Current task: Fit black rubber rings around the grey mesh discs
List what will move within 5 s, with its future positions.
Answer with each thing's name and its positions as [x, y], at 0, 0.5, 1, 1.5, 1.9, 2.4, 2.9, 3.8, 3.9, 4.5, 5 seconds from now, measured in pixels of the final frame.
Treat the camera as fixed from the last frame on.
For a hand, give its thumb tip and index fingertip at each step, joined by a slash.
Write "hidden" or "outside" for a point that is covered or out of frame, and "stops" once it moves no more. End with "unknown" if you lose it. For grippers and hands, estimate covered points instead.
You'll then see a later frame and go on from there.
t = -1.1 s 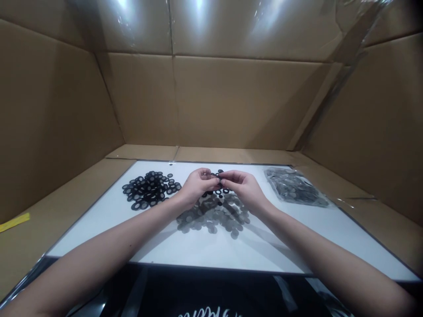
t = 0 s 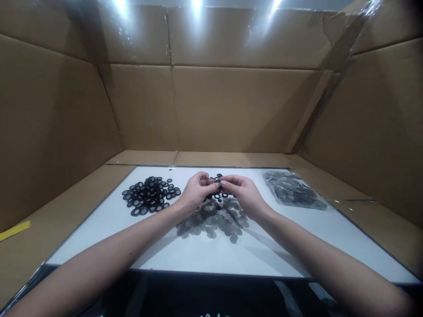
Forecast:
left hand: [220, 184]/[210, 181] [218, 183]/[211, 181] [218, 181]/[211, 178] [218, 184]/[212, 179] [218, 183]/[210, 179] [219, 184]/[213, 180] [214, 180]/[215, 179] [214, 180]/[217, 179] [214, 180]/[218, 179] [220, 189]/[219, 177] [219, 190]/[219, 181]

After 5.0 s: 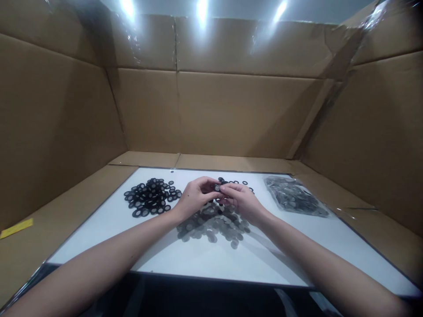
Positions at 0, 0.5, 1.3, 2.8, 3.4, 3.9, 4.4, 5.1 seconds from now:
black rubber ring: [218, 188] [220, 188] [220, 186] [219, 185] [219, 186] [218, 185] [174, 192] hidden
grey mesh disc: [218, 188] [220, 188] [220, 186] [219, 185] [219, 186] [218, 185] [174, 192] hidden
left hand: [221, 194]/[221, 184] [219, 187]/[221, 185] [220, 186]/[222, 182] [217, 184]/[218, 181] [217, 186]/[218, 182] [217, 185]/[218, 181] [171, 190]/[176, 190] [216, 221]/[219, 217]
right hand: [223, 188]/[219, 192] [223, 188]/[221, 190] [224, 187]/[222, 190] [224, 186]/[220, 180] [223, 190]/[219, 185] [223, 190]/[218, 184] [232, 190]/[225, 186] [232, 190]/[228, 186]

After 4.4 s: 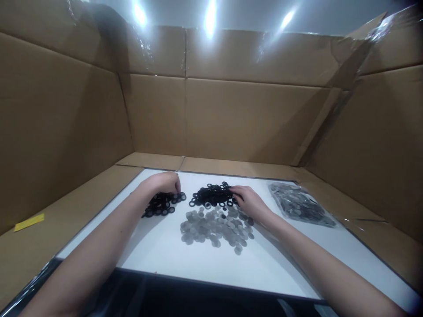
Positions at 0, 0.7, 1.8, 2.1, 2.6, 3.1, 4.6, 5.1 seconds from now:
black rubber ring: hidden [233, 192] [223, 192] [222, 193] [221, 189] stops
grey mesh disc: hidden [219, 221] [221, 194] [221, 193] [221, 190] stops
left hand: [175, 192]/[180, 192] [219, 225]/[222, 221] [221, 195]/[222, 196] [221, 194]/[221, 190] [220, 190]/[213, 184] [223, 194]/[217, 187] [223, 193]/[219, 189] [221, 192]/[216, 186]
right hand: [236, 195]/[228, 190] [236, 194]/[232, 191] [225, 195]/[223, 190] [224, 196]/[221, 191] [225, 194]/[222, 187] stops

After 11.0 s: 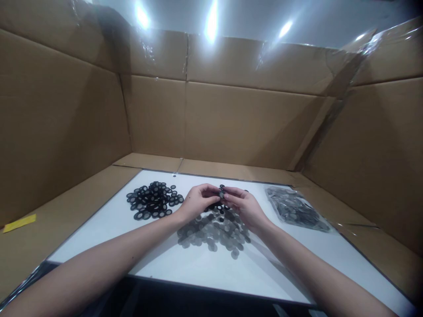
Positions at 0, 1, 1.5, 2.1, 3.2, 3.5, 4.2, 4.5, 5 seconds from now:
right hand: [226, 195]/[224, 189] [224, 196]/[220, 191] [223, 197]/[220, 192] [225, 197]/[223, 190] [224, 198]/[220, 191] [225, 196]/[220, 189] [223, 199]/[220, 193] stops

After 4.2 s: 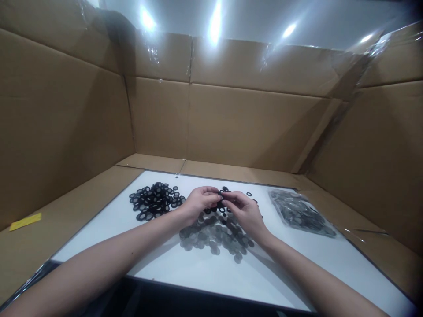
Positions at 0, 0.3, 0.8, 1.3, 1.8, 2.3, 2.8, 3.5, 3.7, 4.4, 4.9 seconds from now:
grey mesh disc: hidden hidden hidden hidden hidden hidden hidden hidden [231, 232] [225, 224] [223, 201]
left hand: [222, 197]/[219, 192] [222, 198]/[219, 193] [224, 200]/[219, 192] [224, 201]/[219, 194] [224, 200]/[221, 194] [195, 195]/[198, 194] [198, 192]/[200, 194] [228, 240]/[233, 228] [232, 237]/[237, 229] [226, 227]/[227, 227] [225, 203]/[225, 202]
right hand: [226, 201]/[223, 195] [225, 202]/[223, 197] [225, 204]/[220, 197] [225, 205]/[220, 197] [225, 205]/[221, 198] [228, 202]/[223, 195] [230, 201]/[224, 196] [235, 199]/[233, 198] [236, 199]/[234, 199] [243, 203]/[237, 196] [233, 198]/[229, 193]

